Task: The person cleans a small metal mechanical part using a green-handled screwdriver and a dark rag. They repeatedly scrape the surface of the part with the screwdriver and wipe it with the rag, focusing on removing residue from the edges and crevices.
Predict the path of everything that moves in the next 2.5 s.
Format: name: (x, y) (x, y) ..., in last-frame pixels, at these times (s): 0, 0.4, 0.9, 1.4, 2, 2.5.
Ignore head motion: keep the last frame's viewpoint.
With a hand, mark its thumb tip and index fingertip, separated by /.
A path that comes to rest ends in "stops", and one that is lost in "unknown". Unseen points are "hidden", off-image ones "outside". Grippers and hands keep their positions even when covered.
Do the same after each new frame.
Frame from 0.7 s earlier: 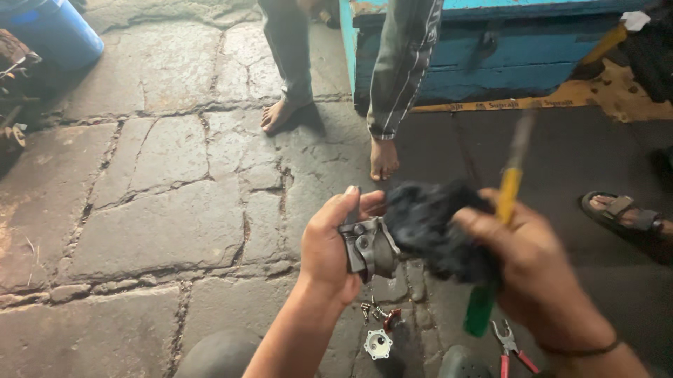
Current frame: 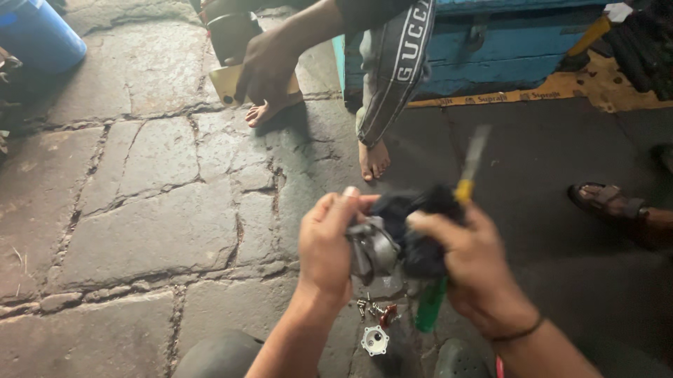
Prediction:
small metal mechanical part: (371, 250) (366, 241) (360, 230) (353, 219) (347, 246) (347, 244)
dark rag: (419, 229) (369, 245) (363, 255) (379, 240) (376, 268) (447, 225)
green-handled screwdriver: (456, 215) (374, 284) (370, 298) (401, 258) (404, 284) (507, 209)
left hand: (350, 189)/(366, 203) (332, 189)/(337, 205) (322, 186)/(331, 207) (329, 186)/(337, 213) (338, 190)/(339, 216) (321, 182)/(341, 192)
right hand: (417, 219)/(421, 206) (348, 293)/(351, 235) (339, 309)/(351, 239) (382, 267)/(385, 216) (374, 315)/(362, 239) (464, 213)/(446, 214)

